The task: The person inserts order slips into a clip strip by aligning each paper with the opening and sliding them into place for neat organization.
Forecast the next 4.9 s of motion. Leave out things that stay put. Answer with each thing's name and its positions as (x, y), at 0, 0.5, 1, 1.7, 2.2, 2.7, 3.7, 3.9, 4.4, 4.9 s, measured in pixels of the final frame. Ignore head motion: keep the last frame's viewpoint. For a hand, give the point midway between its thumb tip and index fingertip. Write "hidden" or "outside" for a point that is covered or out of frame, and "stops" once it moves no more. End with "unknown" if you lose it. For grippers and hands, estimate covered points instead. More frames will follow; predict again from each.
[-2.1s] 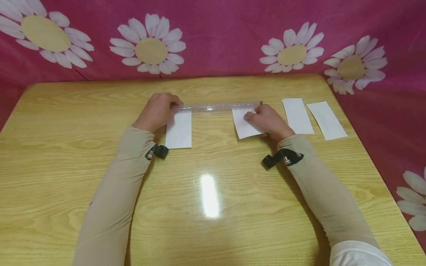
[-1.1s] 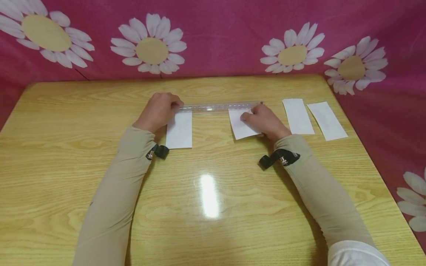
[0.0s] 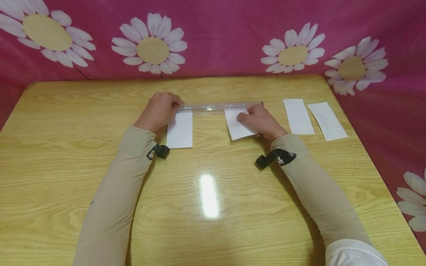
white paper order slip: (240, 123) (239, 122) (237, 123) (235, 123) (232, 123) (231, 123) (228, 124) (227, 124) (225, 124) (222, 124)
right hand: (246, 120) (243, 121) (242, 121) (239, 121) (236, 121) (235, 121) (232, 121) (230, 121) (229, 121) (227, 121)

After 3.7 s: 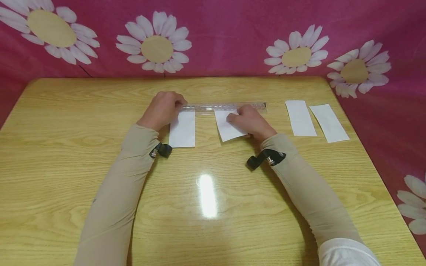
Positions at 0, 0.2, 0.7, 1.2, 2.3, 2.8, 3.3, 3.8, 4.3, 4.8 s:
white paper order slip: (230, 124) (230, 124) (227, 124) (225, 124) (220, 124) (217, 124) (215, 123) (213, 123) stops
right hand: (234, 121) (233, 122) (232, 122) (229, 121) (223, 121) (220, 121) (219, 121) (218, 122) stops

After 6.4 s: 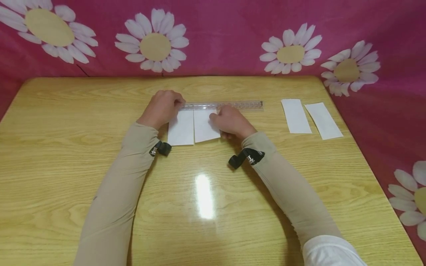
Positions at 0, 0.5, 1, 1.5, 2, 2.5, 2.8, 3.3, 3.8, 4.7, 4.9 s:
right hand: (217, 124) (214, 121) (225, 120) (246, 114) (264, 108) (280, 103) (285, 103) (290, 108) (292, 112) (291, 118) (291, 116)

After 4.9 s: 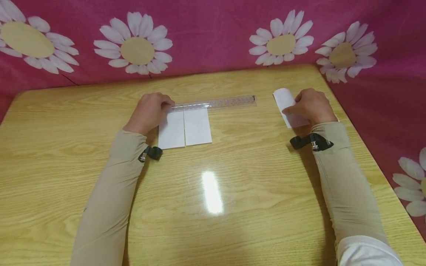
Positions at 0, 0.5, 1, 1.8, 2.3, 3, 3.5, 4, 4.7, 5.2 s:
white paper order slip: (290, 108) (289, 107) (288, 105) (283, 100) (283, 96) (280, 94) (279, 94) (277, 98) (276, 103) (274, 105)
right hand: (288, 111) (289, 107) (289, 103) (284, 97) (284, 95) (282, 92) (281, 94) (279, 97) (276, 103) (275, 106)

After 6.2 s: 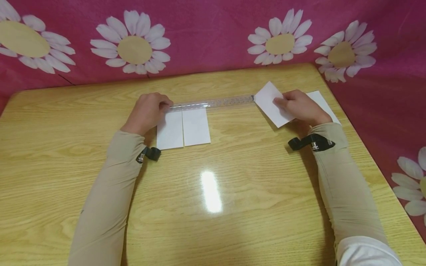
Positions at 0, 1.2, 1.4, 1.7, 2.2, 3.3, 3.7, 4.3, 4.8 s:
white paper order slip: (274, 104) (271, 110) (270, 111) (268, 112) (267, 113) (264, 111) (261, 112) (257, 113) (253, 114)
right hand: (274, 104) (271, 109) (270, 109) (268, 109) (266, 112) (264, 113) (262, 112) (258, 113) (255, 113)

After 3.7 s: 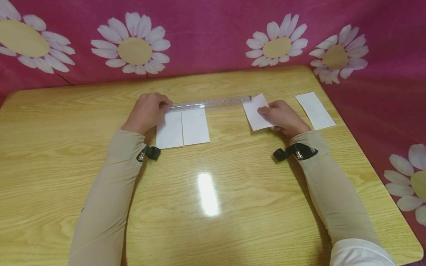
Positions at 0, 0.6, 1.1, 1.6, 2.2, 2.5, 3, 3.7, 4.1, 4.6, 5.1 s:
white paper order slip: (258, 112) (255, 114) (251, 115) (248, 115) (247, 114) (244, 115) (241, 115) (237, 116) (235, 116) (233, 117) (230, 118)
right hand: (259, 113) (256, 114) (253, 114) (251, 115) (248, 116) (247, 117) (242, 117) (239, 118) (237, 118) (234, 119) (233, 119)

